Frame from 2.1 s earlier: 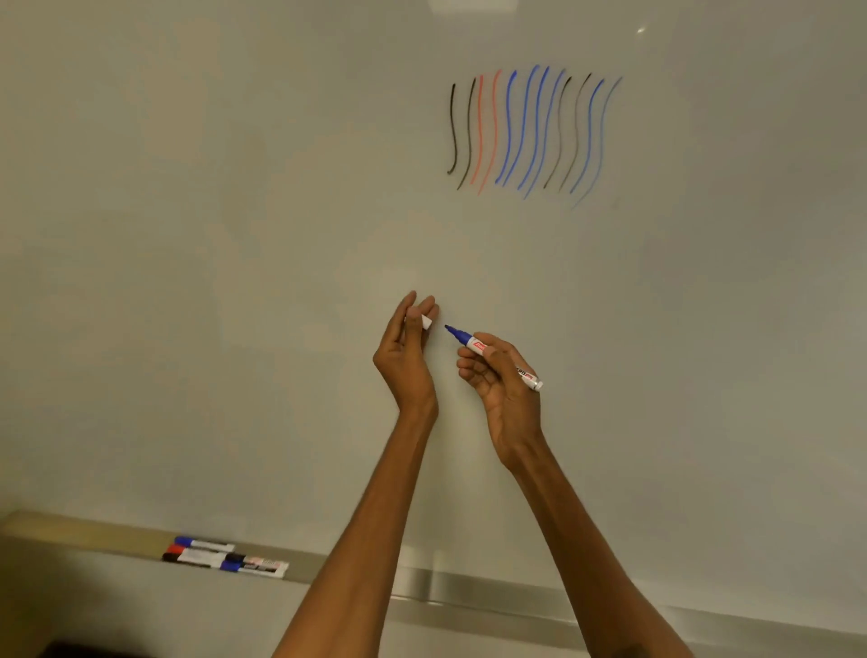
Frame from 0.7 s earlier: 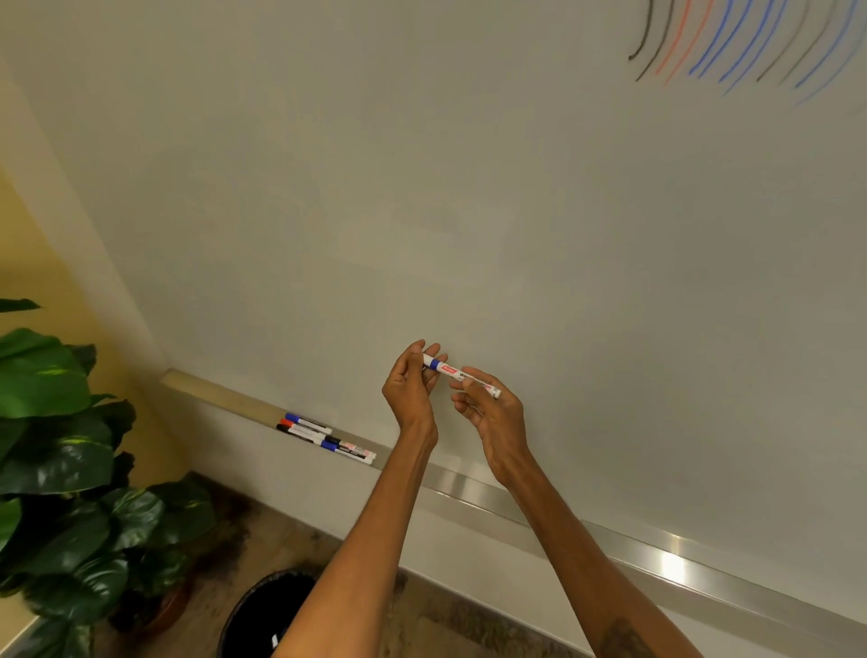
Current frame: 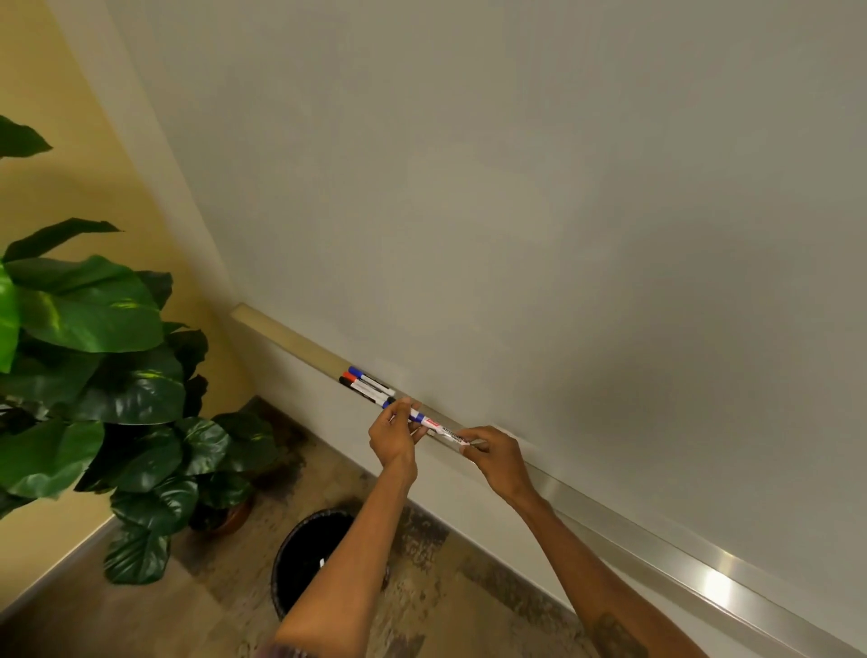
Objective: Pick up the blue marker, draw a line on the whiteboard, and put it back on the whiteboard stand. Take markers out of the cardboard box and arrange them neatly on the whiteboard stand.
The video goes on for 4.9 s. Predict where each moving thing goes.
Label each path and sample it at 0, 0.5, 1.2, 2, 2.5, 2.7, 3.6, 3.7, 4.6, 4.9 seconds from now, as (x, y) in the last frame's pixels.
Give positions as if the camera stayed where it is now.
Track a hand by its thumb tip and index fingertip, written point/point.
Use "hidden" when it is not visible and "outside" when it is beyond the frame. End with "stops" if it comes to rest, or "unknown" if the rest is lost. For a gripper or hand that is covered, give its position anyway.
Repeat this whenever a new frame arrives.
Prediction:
blue whiteboard marker: (440, 430) (429, 405) (418, 407) (416, 409) (416, 409) (416, 409) (416, 409) (416, 409) hidden hidden
left hand: (409, 403)/(408, 402) (394, 416)/(394, 414) (382, 446)/(385, 443) (408, 433)/(410, 423) (457, 440)/(454, 421) (489, 459)/(483, 432) outside outside unknown
right hand: (463, 445)/(460, 435) (455, 417)/(454, 411) (425, 428)/(438, 414) (450, 415)/(455, 404) (501, 440)/(509, 424) (540, 466)/(550, 445) outside outside unknown

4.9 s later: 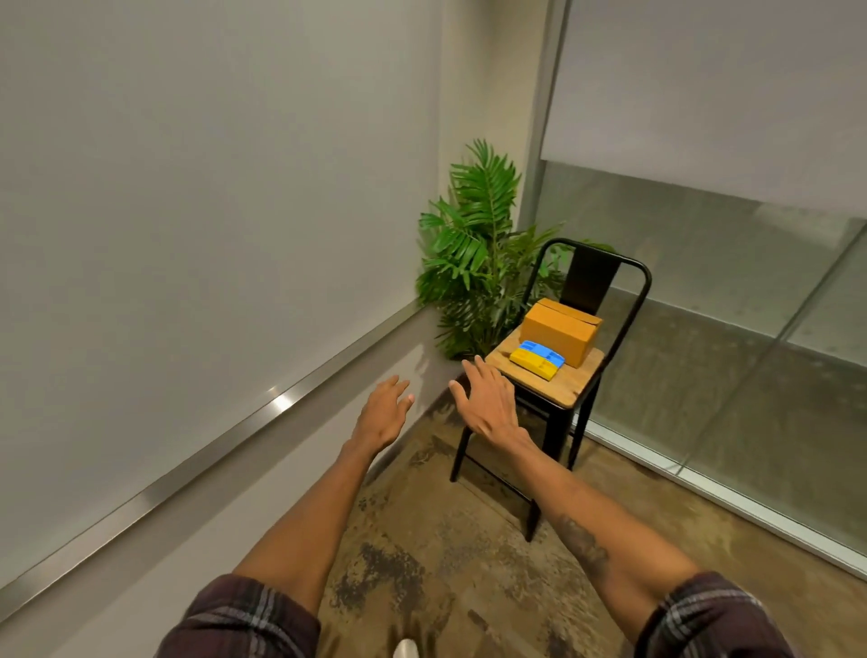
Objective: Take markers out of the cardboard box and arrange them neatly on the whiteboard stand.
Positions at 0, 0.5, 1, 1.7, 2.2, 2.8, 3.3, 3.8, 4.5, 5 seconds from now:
left hand: (409, 394)/(405, 378) (470, 344)/(467, 329) (502, 331)/(502, 319) (548, 301)/(541, 295) (548, 299)/(542, 300) (535, 277)/(541, 291) (534, 319)/(536, 310) (547, 317)/(549, 302) (549, 290)/(551, 281) (521, 295)/(527, 278)
right hand: (455, 381)/(467, 361) (499, 336)/(511, 325) (539, 325)/(552, 318) (576, 308)/(585, 303) (597, 313)/(597, 315) (606, 309)/(603, 314) (583, 305)/(584, 304) (562, 320)/(576, 314) (580, 303)/(586, 299) (606, 314)/(614, 307)

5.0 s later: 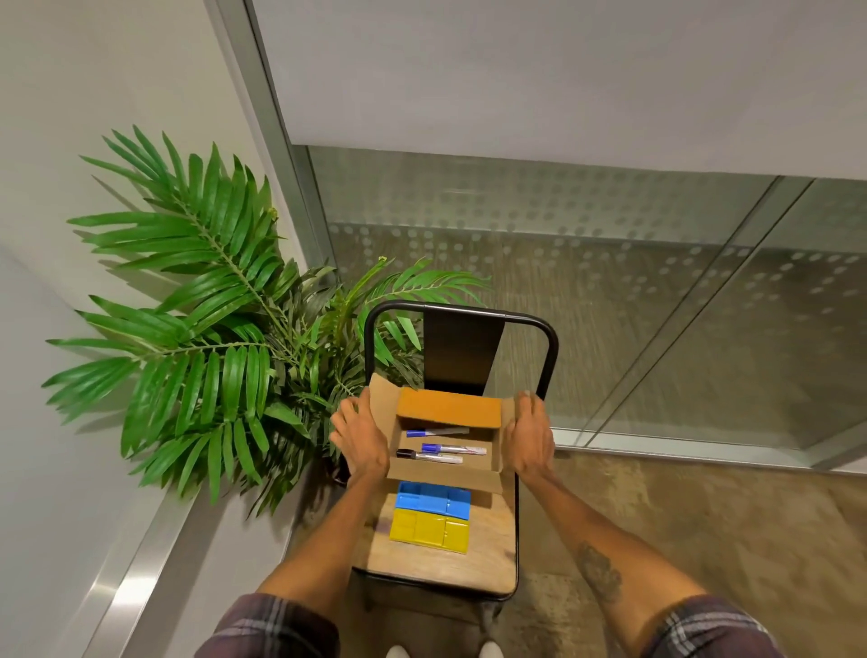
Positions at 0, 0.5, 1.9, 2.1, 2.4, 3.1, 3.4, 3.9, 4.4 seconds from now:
bunch of blue and black markers: (440, 446) (440, 446) (440, 446) (422, 442) (422, 441) (429, 451) (427, 453) (430, 453) (441, 451)
left hand: (367, 431)/(364, 392) (385, 441)/(395, 426) (378, 453)/(392, 415) (379, 457)/(394, 429) (375, 459)/(391, 421) (380, 461)/(389, 419) (379, 457)/(390, 415) (381, 453)/(389, 414) (382, 449)/(386, 414)
right hand: (516, 422)/(520, 399) (512, 445)/(513, 428) (436, 446)/(437, 423) (429, 448)/(429, 434) (422, 448)/(424, 437) (416, 462)/(422, 443) (415, 466)/(417, 450) (428, 466)/(424, 441) (436, 468)/(430, 442)

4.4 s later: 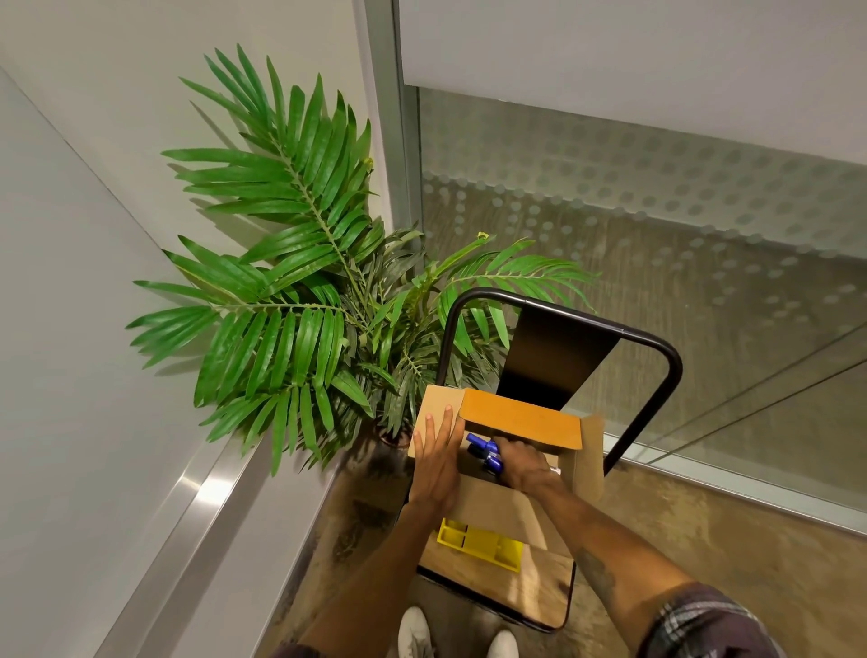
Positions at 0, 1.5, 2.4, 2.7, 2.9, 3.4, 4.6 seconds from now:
orange cardboard box: (507, 461) (506, 465) (519, 500) (519, 500) (519, 500) hidden hidden
bunch of blue and black markers: (508, 461) (504, 462) outside outside outside outside hidden
left hand: (446, 447)/(456, 410) (435, 456)/(421, 425) unknown
right hand: (498, 475)/(495, 444) (494, 482)/(490, 451) outside outside outside outside unknown

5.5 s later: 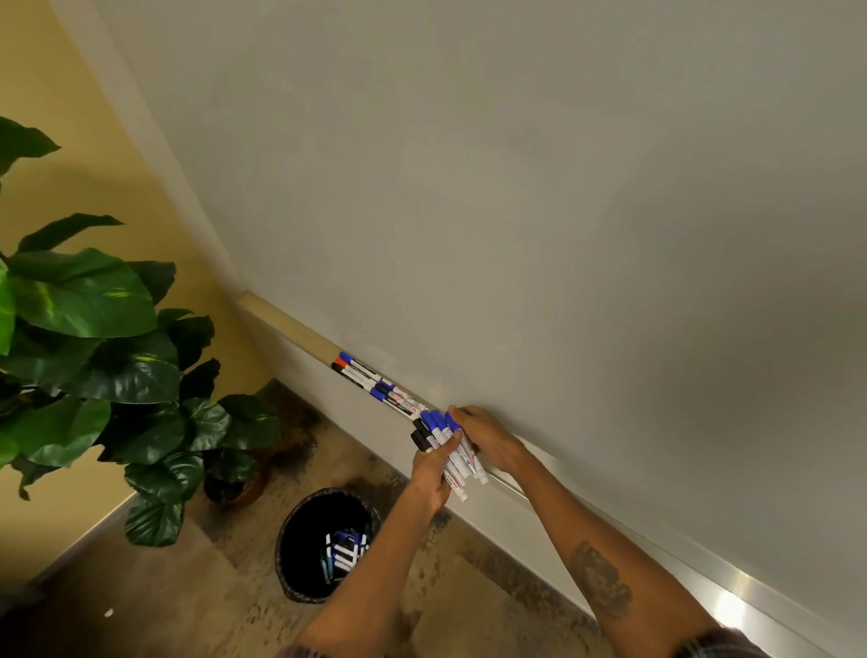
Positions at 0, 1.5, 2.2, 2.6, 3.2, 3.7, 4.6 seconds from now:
bunch of blue and black markers: (450, 450) (376, 429) (400, 431) (386, 432) (391, 431) (408, 432) (389, 437)
blue-capped marker with black label: hidden hidden hidden hidden hidden (414, 415) (445, 419)
left hand: (461, 437)/(454, 436) (378, 411)/(388, 414) (405, 414)/(412, 422) (392, 415)/(397, 415) (400, 413)/(407, 415) (415, 410)/(421, 418) (396, 411)/(405, 413)
right hand: (449, 412)/(446, 430) (434, 439)/(437, 425) (408, 419)/(406, 413) (441, 427)/(447, 422) (431, 420)/(436, 411) (419, 415)/(415, 407) (432, 438)/(449, 423)

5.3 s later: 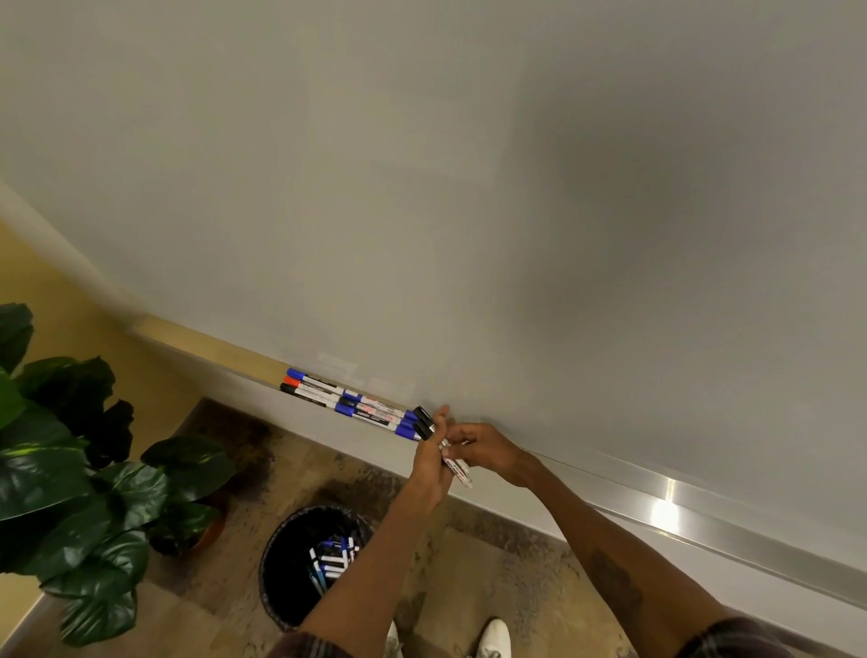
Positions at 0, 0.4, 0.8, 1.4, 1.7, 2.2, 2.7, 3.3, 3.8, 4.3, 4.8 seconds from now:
bunch of blue and black markers: (443, 446) (476, 435) (485, 455) (495, 460) stops
left hand: (443, 420)/(451, 412) (453, 418)/(466, 424) (423, 430)/(438, 433) (438, 436)/(448, 439) (443, 439)/(450, 439) (440, 465)/(437, 430) (447, 474)/(440, 435) (448, 473)/(440, 440) (478, 476)/(471, 447) (611, 554)/(602, 509) outside/(854, 654)
right hand: (443, 451)/(438, 442) (478, 453)/(475, 439) (501, 465)/(491, 456) (522, 464)/(509, 446) (524, 463)/(514, 455) (548, 470)/(538, 476) (538, 473)/(530, 467) (526, 470)/(526, 459) (525, 483)/(543, 468) (671, 572)/(694, 550) outside

